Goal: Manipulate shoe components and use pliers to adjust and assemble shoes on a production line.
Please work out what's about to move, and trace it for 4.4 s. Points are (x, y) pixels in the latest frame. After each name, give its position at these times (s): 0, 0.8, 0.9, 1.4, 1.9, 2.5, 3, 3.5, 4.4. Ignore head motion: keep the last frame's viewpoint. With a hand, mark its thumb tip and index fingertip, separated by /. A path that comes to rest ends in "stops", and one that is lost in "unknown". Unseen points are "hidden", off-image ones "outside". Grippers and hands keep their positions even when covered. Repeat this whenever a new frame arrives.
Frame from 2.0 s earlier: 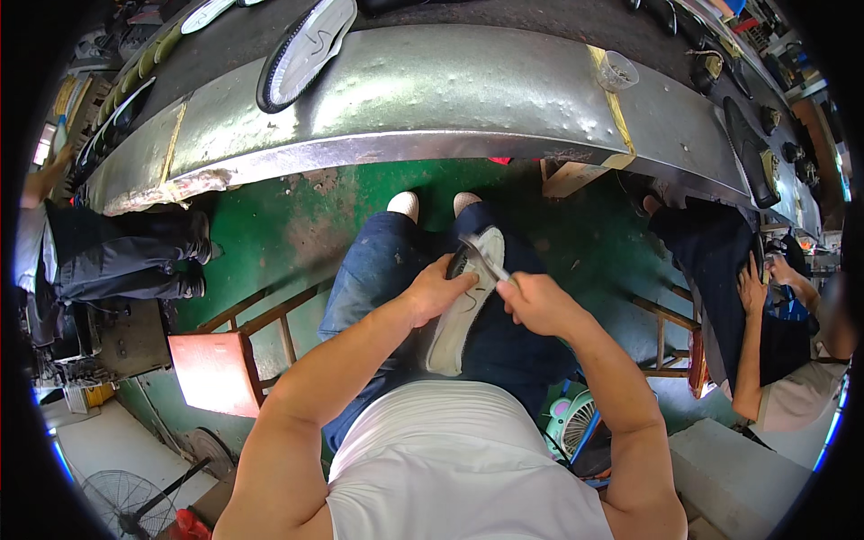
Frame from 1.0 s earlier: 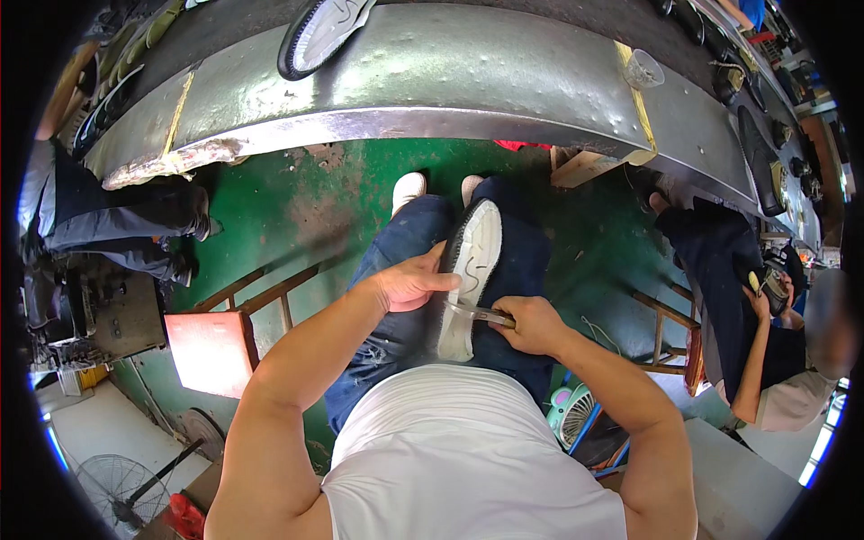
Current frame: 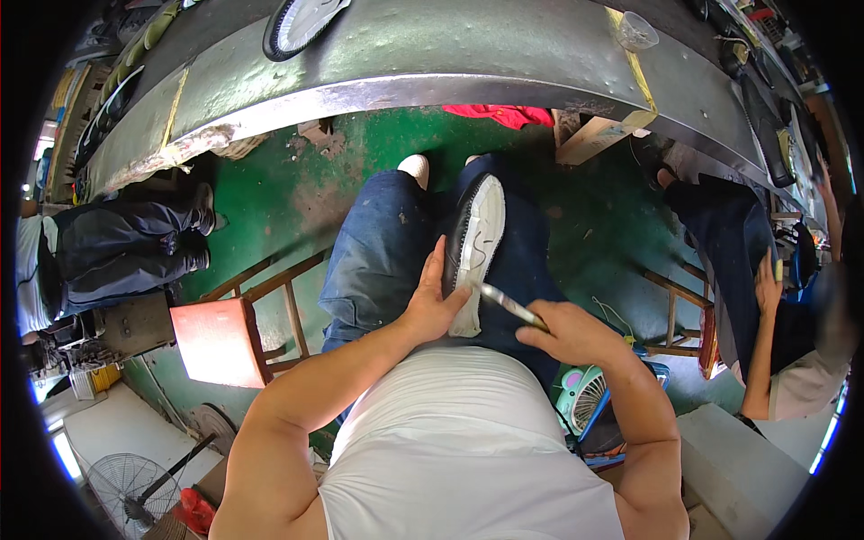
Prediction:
metal lasting pliers: (510, 305) (495, 308) (492, 315) (509, 312) stops
black shoe on last with white insole: (474, 254) (449, 90) (447, 86) (458, 89) (478, 97) (495, 68) (516, 48) outside outside
black shoe on last with white insole: (305, 22) (305, 22) (305, 22) (305, 22) (305, 22) (305, 22) (305, 22) outside outside
left hand: (464, 288)/(437, 237) (401, 81)/(483, 89) (394, 85)/(483, 88) (407, 101)/(496, 104) (418, 109)/(503, 105) (501, 49)/(516, 57) outside/(538, 35) (307, 15)/(269, 4) (327, 36)/(284, 28)
right hand: (519, 336)/(529, 329) (501, 320)/(520, 310) (502, 331)/(517, 301) (489, 200)/(491, 176) (471, 211)/(551, 106) (463, 171)/(508, 67) (479, 117)/(560, 47) outside outside

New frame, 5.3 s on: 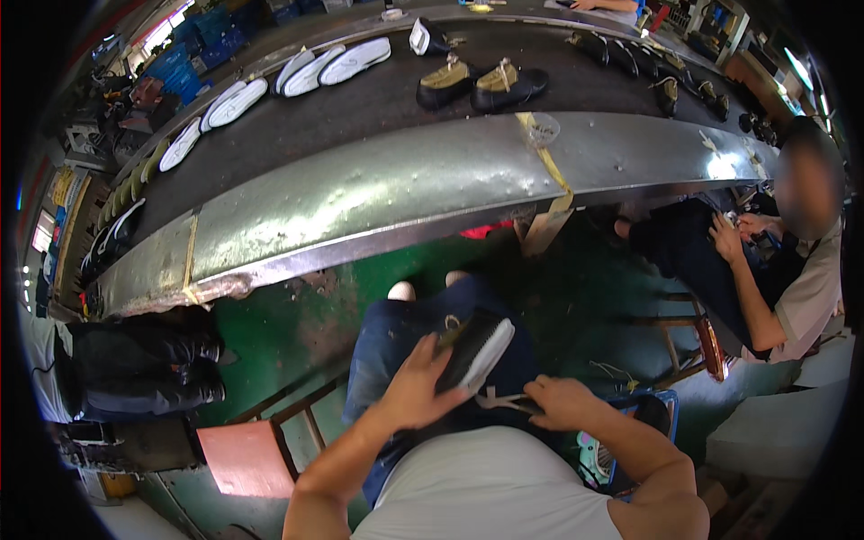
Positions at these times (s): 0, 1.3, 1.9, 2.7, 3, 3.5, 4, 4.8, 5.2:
metal lasting pliers: (513, 402) (446, 356) (431, 343) (477, 369) (498, 380) (472, 390) (516, 402) (504, 332) (488, 370)
black shoe on last with white insole: (473, 355) (411, 367) (405, 363) (446, 353) (443, 347) (440, 320) (452, 338) (465, 359) (474, 357)
left hand: (467, 392)/(453, 345) (399, 327)/(395, 298) (391, 323)/(389, 299) (463, 378)/(430, 330) (460, 371)/(422, 330) (450, 349)/(415, 310) (438, 315)/(437, 323) (448, 380)/(459, 342) (464, 391)/(447, 347)
right hand: (533, 418)/(533, 393) (452, 370)/(445, 374) (453, 360)/(454, 342) (448, 330)/(427, 325) (429, 321)/(428, 327) (502, 412)/(502, 377) (542, 436)/(542, 404) (494, 367)/(498, 351) (512, 386)/(505, 363)

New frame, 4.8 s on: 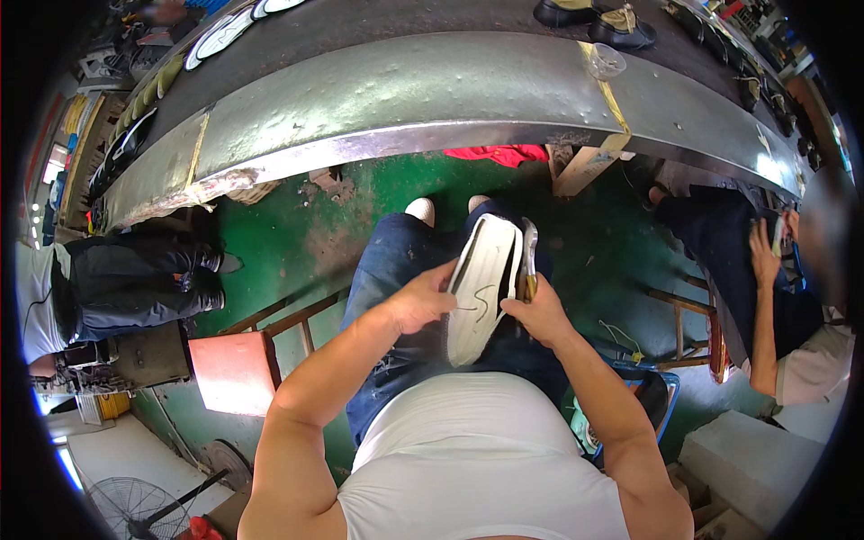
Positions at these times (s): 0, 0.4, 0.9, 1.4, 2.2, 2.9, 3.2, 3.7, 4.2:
metal lasting pliers: (529, 265) (507, 305) (484, 305) (519, 256) (526, 292) (527, 296) (512, 289) (518, 280) (493, 293)
black shoe on last with white insole: (481, 288) (491, 288) (472, 281) (476, 280) (481, 271) (474, 277) (477, 274) (489, 272) (476, 272)
left hand: (458, 308)/(477, 268) (473, 324)/(462, 271) (439, 272)/(446, 267) (470, 285)/(474, 247) (452, 330)/(445, 271) (463, 281)/(465, 233) (459, 262)/(457, 255) (482, 272)/(470, 279) (476, 255)/(469, 242)
right hand: (509, 302)/(516, 286) (527, 328)/(523, 300) (506, 333)/(506, 313) (527, 291)/(534, 291) (523, 317)/(525, 324) (527, 328)/(528, 317) (518, 321)/(524, 313) (526, 306)/(534, 307) (487, 318)/(487, 319)

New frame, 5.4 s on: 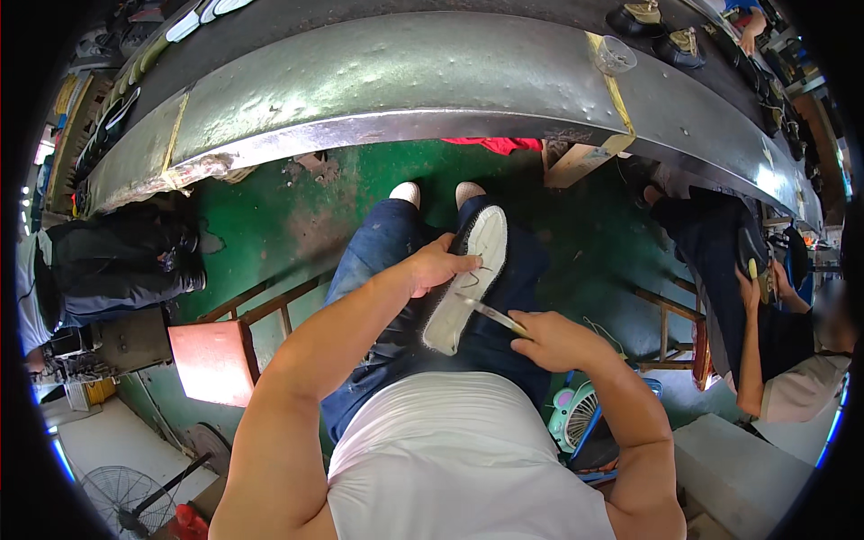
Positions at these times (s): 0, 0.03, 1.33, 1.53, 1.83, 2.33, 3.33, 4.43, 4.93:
metal lasting pliers: (495, 316) (491, 315) (495, 341) (495, 300) (530, 311) (495, 330) stops
black shoe on last with white insole: (466, 278) (465, 277) (473, 277) (476, 270) (459, 268) (444, 169) (474, 167) (599, 9) (599, 9)
left hand: (483, 261)/(469, 246) (483, 261)/(469, 246) (452, 316)/(439, 264) (459, 312)/(440, 257) (439, 301)/(431, 256) (380, 165)/(459, 161) (421, 173)/(473, 165) outside outside
right hand: (513, 332)/(518, 322) (507, 333)/(510, 316) (522, 358)/(520, 348) (497, 329)/(506, 327) (525, 325)/(521, 338) (507, 337)/(518, 307) (461, 262)/(507, 154) (515, 34)/(523, 30) (513, 44)/(521, 34)

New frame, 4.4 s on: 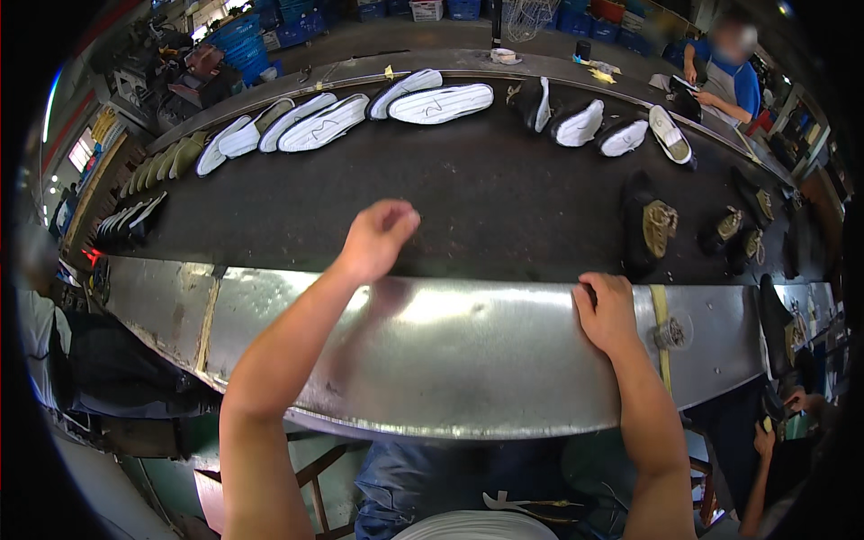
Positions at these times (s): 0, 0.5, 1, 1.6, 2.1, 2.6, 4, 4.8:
metal lasting pliers: (529, 506) (529, 506) (529, 506) (529, 506) (529, 506) (529, 506) (536, 501) (484, 462)
black shoe on last with white insole: (440, 104) (443, 107) (439, 145) (358, 395) (414, 487) outside outside outside
black shoe on last with white insole: (404, 90) (404, 90) (403, 122) (295, 312) (304, 341) stops
left hand: (414, 220)/(410, 209) (414, 101)/(385, 102) (420, 161)/(385, 157) (332, 406)/(303, 353) (429, 464)/(402, 405) (469, 508)/(470, 499) (452, 534)/(451, 496) (423, 502)/(425, 475)
right hand: (577, 293)/(585, 282) (575, 311)/(584, 294) (566, 297)/(571, 289) (544, 369)/(558, 346) (527, 521)/(544, 495) (521, 511)/(527, 478) outside (467, 532)/(476, 520)

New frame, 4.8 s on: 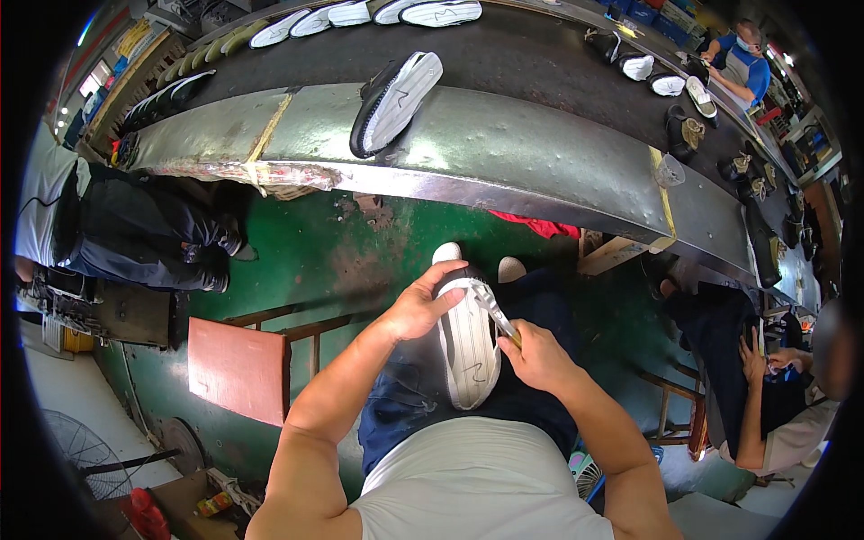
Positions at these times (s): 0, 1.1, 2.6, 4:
metal lasting pliers: (499, 317) (516, 302) (522, 378) (526, 365)
black shoe on last with white insole: (467, 339) (477, 333) (526, 344) (536, 344)
left hand: (462, 293)/(466, 264) (454, 328)/(447, 304) (495, 335)/(494, 329) (509, 375)/(497, 331)
right hand: (502, 339)/(509, 330) (495, 326)/(507, 322) (540, 405)/(543, 390) (543, 382)/(550, 379)

